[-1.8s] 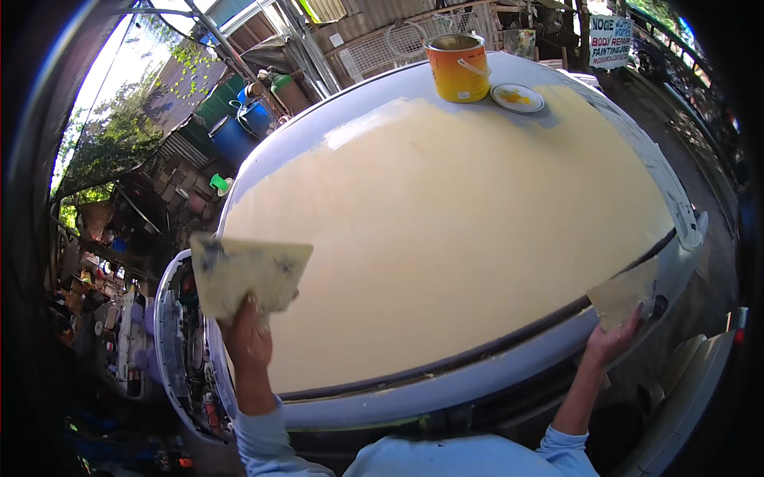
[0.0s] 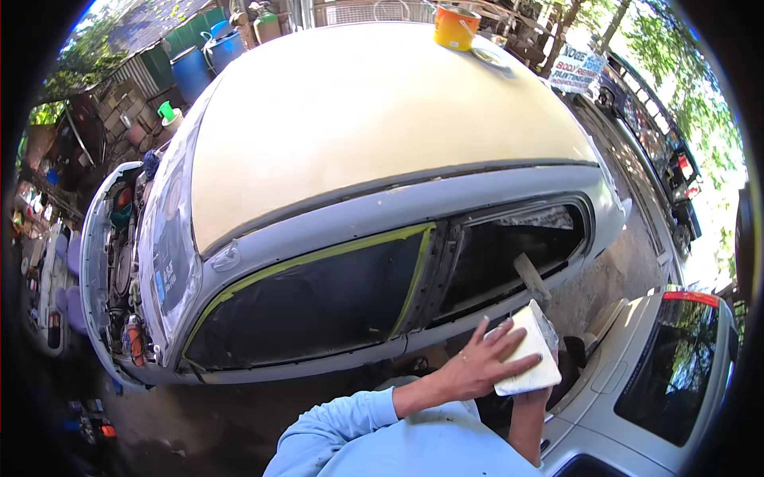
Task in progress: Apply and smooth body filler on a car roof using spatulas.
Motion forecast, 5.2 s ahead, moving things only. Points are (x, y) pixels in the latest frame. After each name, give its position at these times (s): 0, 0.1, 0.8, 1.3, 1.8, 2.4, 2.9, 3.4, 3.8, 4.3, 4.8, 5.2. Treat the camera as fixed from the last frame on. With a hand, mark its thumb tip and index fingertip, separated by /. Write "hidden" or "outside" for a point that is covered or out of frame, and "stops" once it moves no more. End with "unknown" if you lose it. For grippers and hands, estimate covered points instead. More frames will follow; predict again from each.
filler-coated flat spatula: (523, 354) (525, 352) (517, 373) (520, 402) (489, 425) (416, 456) (386, 467) (336, 442) (291, 445) outside (248, 434) (168, 373)
filler-coated flat spatula: (544, 328) (549, 331) (575, 372) (547, 399) (514, 424) outside outside outside (337, 441) (319, 441) (261, 436) (177, 377)
left hand: (503, 373)/(540, 356) (501, 374)/(536, 347) (488, 391)/(512, 369) (495, 424)/(522, 414) (466, 443)/(488, 438) (406, 450)/(425, 451) (382, 460)/(394, 458) (342, 432)/(341, 432) (293, 437)/(282, 412) (288, 476)/(288, 476) (250, 431)/(254, 424) (167, 372)/(168, 363)
right hand: (552, 345)/(541, 324) (544, 355)/(551, 334) (575, 386)/(583, 377) (542, 419)/(538, 408) (509, 441)/(507, 431) (426, 476)/(428, 469) outside outside (344, 441)/(355, 438) (321, 446)/(323, 438) (267, 435)/(273, 424) (254, 422)/(259, 413)

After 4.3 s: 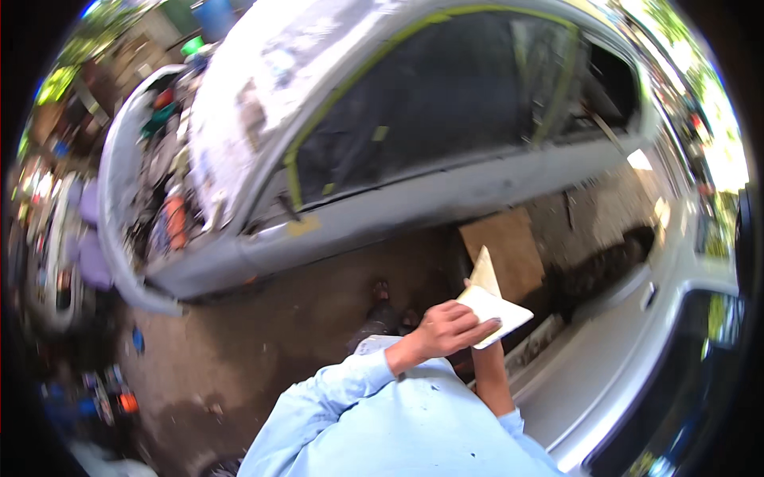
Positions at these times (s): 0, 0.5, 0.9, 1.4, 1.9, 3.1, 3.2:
filler-coated flat spatula: (494, 316) (389, 272) (230, 230) (214, 211) (200, 206) stops
filler-coated flat spatula: (483, 274) (418, 264) (242, 236) (216, 220) (198, 217) stops
left hand: (470, 324)/(483, 312) (392, 268)/(393, 258) (226, 233)/(227, 225) (206, 216)/(210, 215) (262, 281)/(267, 265) (233, 321)/(240, 316) (239, 317)/(246, 311)
right hand: (477, 292)/(471, 286) (420, 268)/(432, 243) (378, 275)/(382, 261) (395, 370)/(395, 372) (388, 351)/(378, 356) (331, 333)/(331, 325) (332, 335)/(332, 328)

